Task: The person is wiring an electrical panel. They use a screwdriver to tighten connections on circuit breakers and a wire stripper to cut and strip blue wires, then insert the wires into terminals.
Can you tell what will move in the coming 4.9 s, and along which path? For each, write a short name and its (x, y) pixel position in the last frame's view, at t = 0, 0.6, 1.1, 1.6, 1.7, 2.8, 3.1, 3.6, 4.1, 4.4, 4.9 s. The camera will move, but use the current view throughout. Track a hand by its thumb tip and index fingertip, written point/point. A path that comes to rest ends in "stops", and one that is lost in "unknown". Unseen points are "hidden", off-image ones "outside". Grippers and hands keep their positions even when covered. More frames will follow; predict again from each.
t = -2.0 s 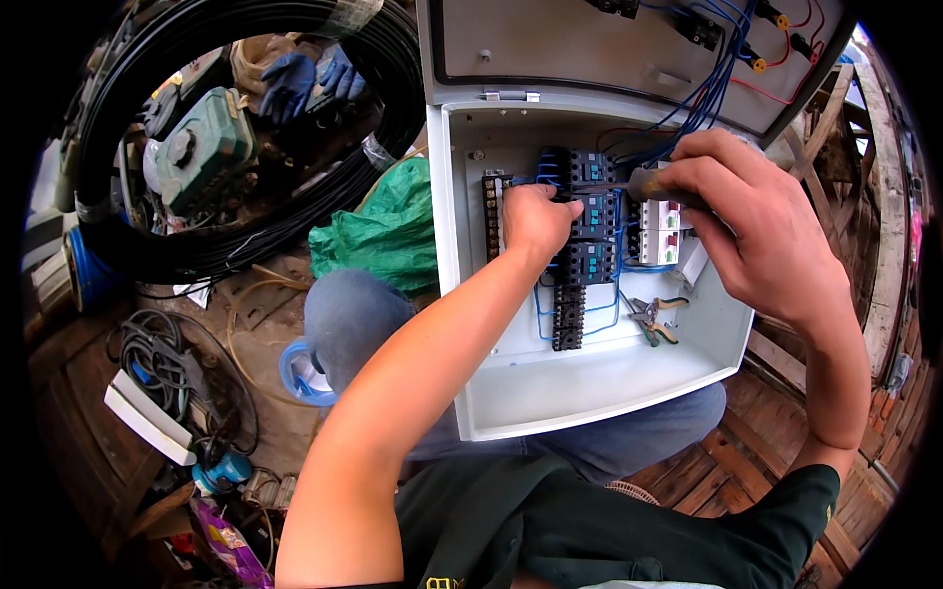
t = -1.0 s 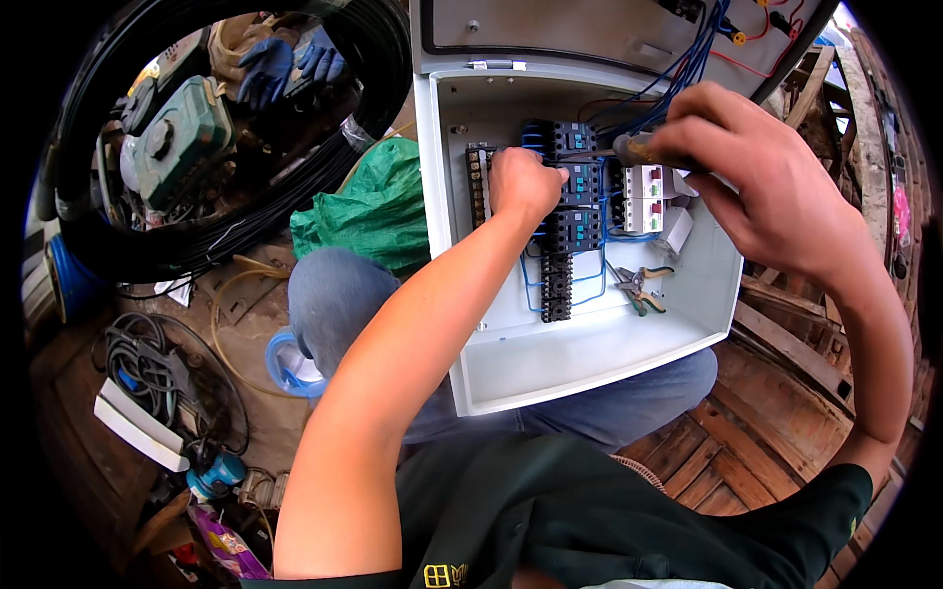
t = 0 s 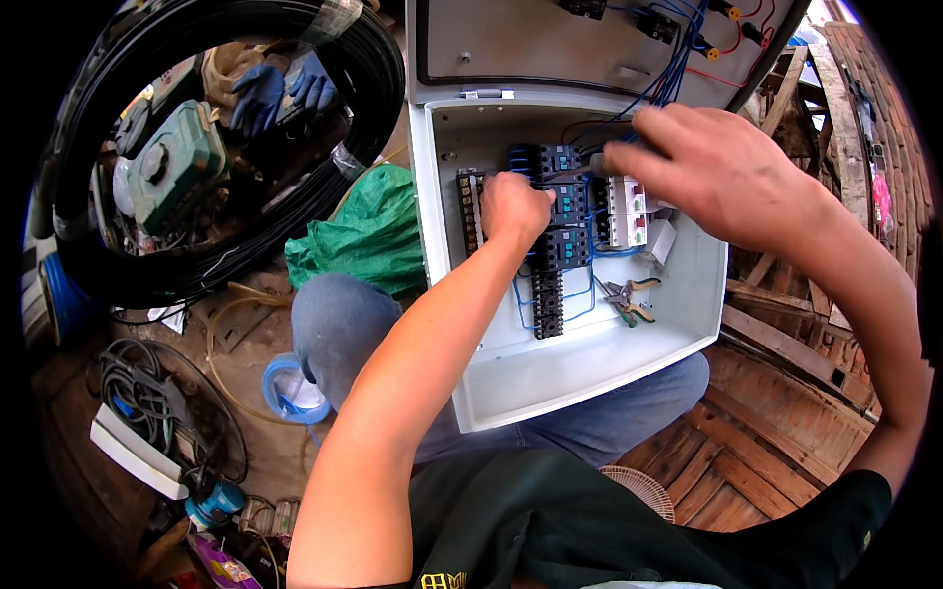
large screwdriver with dark brown handle: (601, 165) (607, 165) (616, 159) (611, 156) (605, 159) (689, 230) (722, 236) (770, 284) (762, 279) (720, 247) (662, 251)
left hand: (548, 193)/(522, 186) (554, 190)/(529, 188) (557, 191)/(529, 184) (555, 188)/(524, 181) (552, 188)/(522, 181) (503, 160)/(494, 163) (523, 130)/(517, 132) (526, 184)/(524, 181) (532, 207)/(521, 198) (494, 198)/(495, 193) (524, 196)/(519, 197)
right hand: (656, 176)/(648, 147) (628, 167)/(653, 145) (653, 166)/(656, 148) (639, 173)/(649, 162) (640, 176)/(653, 170) (698, 266)/(701, 243) (730, 261)/(716, 244) (771, 319)/(744, 281) (768, 310)/(755, 288) (733, 288)/(729, 262) (706, 254)/(723, 244)

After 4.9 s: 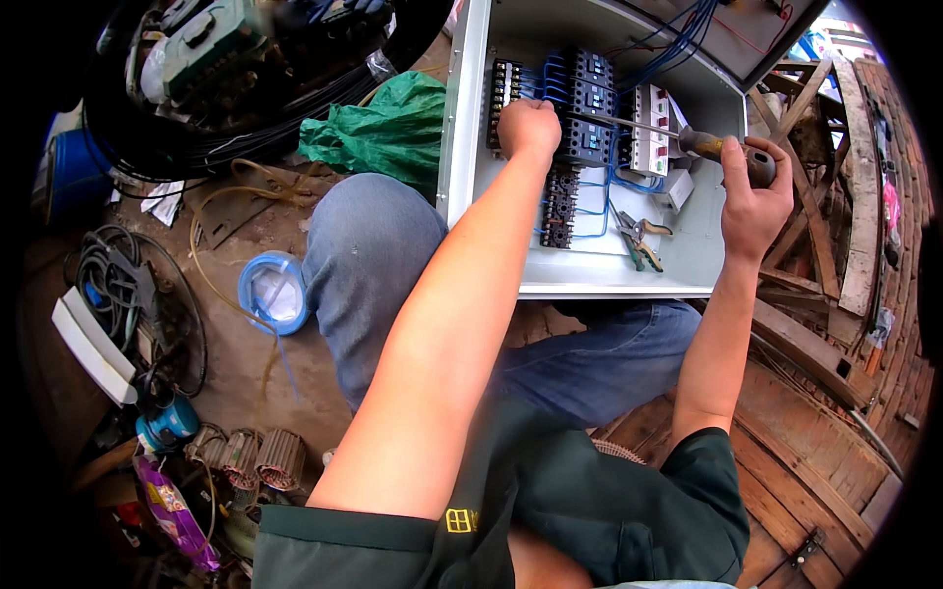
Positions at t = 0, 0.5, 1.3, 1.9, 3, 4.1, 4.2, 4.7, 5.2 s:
large screwdriver with dark brown handle: (687, 140) (597, 38) (767, 82) (732, 76) outside (729, 231) (687, 247) (663, 269) (676, 269)
long blue wire: hidden hidden hidden hidden hidden hidden hidden (472, 325) (451, 344)
left hand: (549, 106)/(544, 110) (557, 103)/(553, 110) (553, 110)/(537, 111) (544, 108)/(541, 108) (557, 117)/(554, 119) (562, 47)/(555, 45) (570, 86)/(558, 70) (442, 326)/(451, 318) (440, 344)/(435, 340)
right hand: (729, 140)/(744, 143) (675, 95)/(700, 87) (671, 88)/(695, 80) (681, 82)/(702, 84) (667, 77)/(671, 54) (713, 188)/(704, 187) (682, 197)/(675, 203) (645, 216)/(649, 208) (650, 227)/(647, 209)

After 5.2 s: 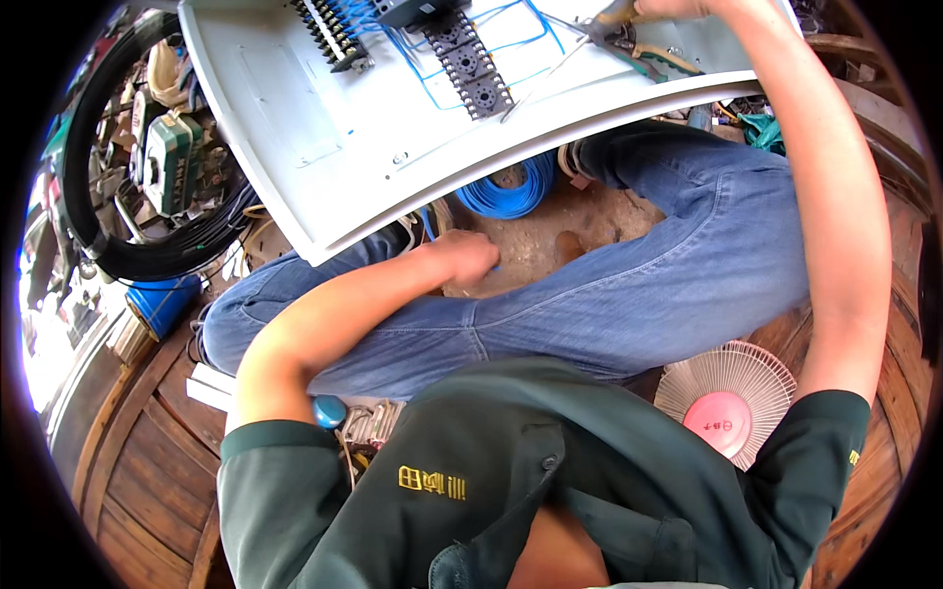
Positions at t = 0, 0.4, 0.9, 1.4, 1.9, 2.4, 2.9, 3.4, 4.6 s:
large screwdriver with dark brown handle: (592, 32) (599, 64) (562, 104) stops
wire stripper with tan handles: (626, 40) (626, 40) (627, 39) outside hidden outside (380, 21) (386, 64) (543, 245)
long blue wire: (491, 271) (413, 350) (368, 123) (527, 152) (521, 171) (317, 114) (236, 84) (278, 113) (450, 218)
left hand: (483, 274)/(481, 270) (413, 340)/(466, 309) (350, 143)/(438, 115) (557, 147)/(544, 140) (532, 163)/(523, 151) (319, 79)/(379, 67) (239, 98)/(270, 67) (280, 141)/(310, 98) (424, 229)/(445, 210)
right hand: (646, 15)/outside (651, 43)/(644, 32) (658, 69)/(653, 31) outside outside outside (513, 107)/outside (510, 118)/outside (588, 269)/(589, 140)

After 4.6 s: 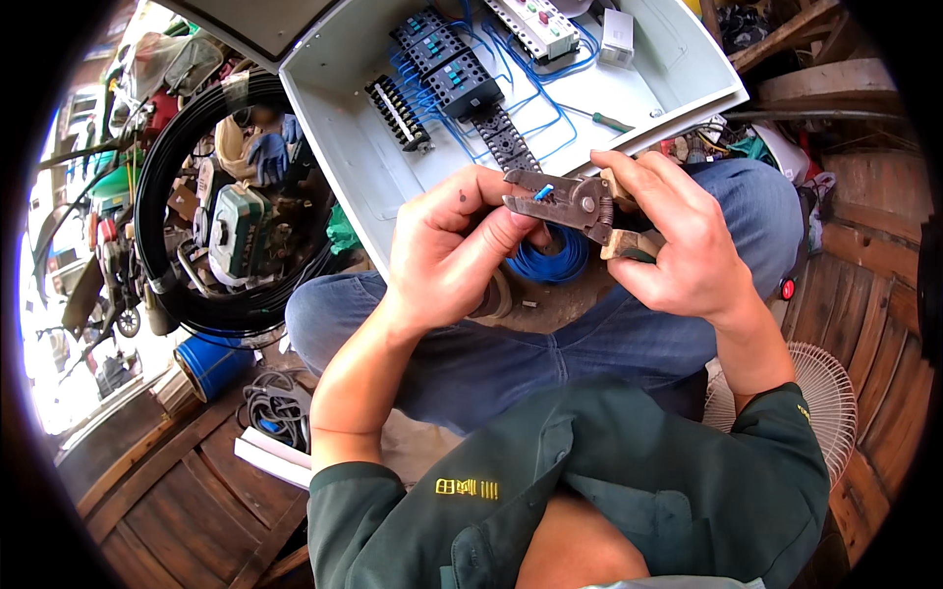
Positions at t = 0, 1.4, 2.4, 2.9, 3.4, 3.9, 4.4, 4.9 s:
wire stripper with tan handles: (589, 206) (675, 260) (537, 150) stops
small green-handled screwdriver: (600, 118) (600, 118) (621, 137) (627, 142) (606, 5) hidden hidden hidden
long blue wire: (541, 196) (563, 253) (295, 173) outside (437, 2) (448, 9) (457, 9) (464, 9)
left hand: (524, 210)/(532, 204) (585, 270)/(546, 267) (284, 212)/(305, 174) unknown
right hand: (620, 246)/(601, 156) (636, 281)/(665, 220) (555, 181)/(544, 145) (630, 162)/(646, 144) (609, 7)/(621, 2) unknown

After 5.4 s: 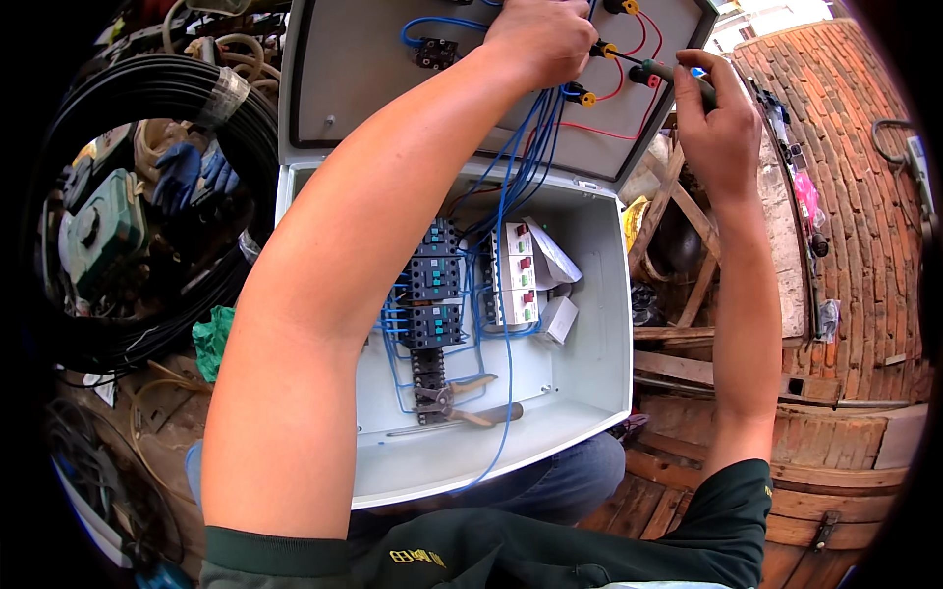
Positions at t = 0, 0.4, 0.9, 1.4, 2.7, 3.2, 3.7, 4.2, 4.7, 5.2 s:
right hand: (674, 69)/(682, 56) (682, 65)/(694, 52) (685, 69)/(692, 53) (678, 77)/(686, 51) (679, 60)/(696, 37) (688, 64)/(694, 46) (686, 66)/(689, 56) (687, 61)/(692, 63) (681, 67)/(700, 45) (683, 60)/(694, 54)

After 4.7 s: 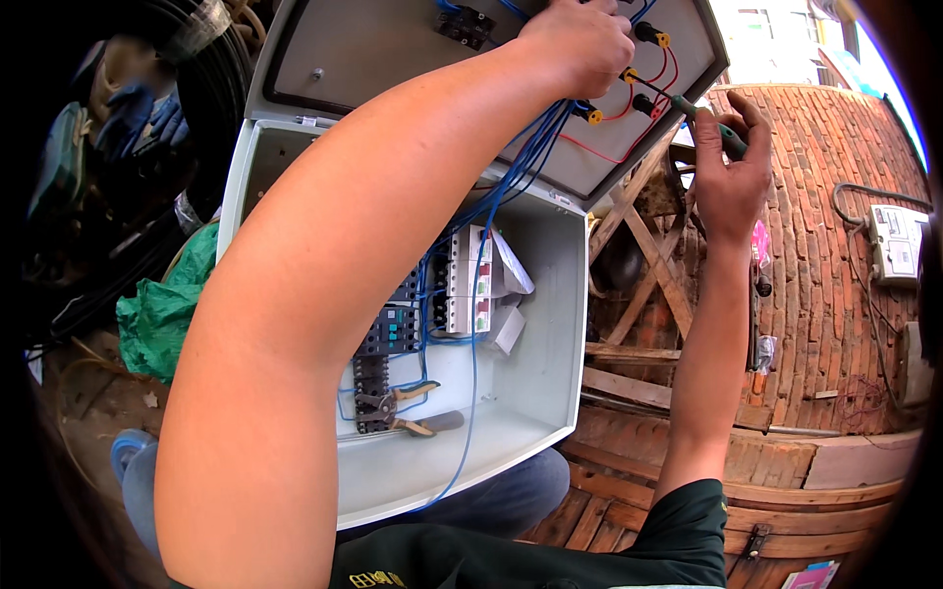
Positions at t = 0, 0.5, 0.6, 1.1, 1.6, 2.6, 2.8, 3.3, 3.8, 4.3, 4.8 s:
small green-handled screwdriver: (688, 109) (686, 108) (684, 106) (679, 110) (677, 113) (674, 104) (671, 100) (684, 103) (684, 114) (688, 112) (671, 105)
long blue wire: (476, 280) (479, 280) (480, 280) (480, 278) (480, 278) (461, 240) (458, 236) (459, 237) (454, 237) stops
left hand: (601, 65)/(604, 59) (604, 64)/(606, 59) (605, 63)/(606, 58) (608, 64)/(609, 59) (601, 65)/(601, 59) (593, 61)/(593, 54) stops
right hand: (704, 114)/(724, 98) (709, 108)/(717, 105) (711, 105)/(716, 104) (702, 114)/(701, 118) (701, 137)/(703, 123) (695, 109)/(701, 100) (689, 110)/(695, 95) (706, 101)/(707, 101) (691, 104)/(698, 97) (693, 121)/(700, 108) (691, 118)/(695, 119)

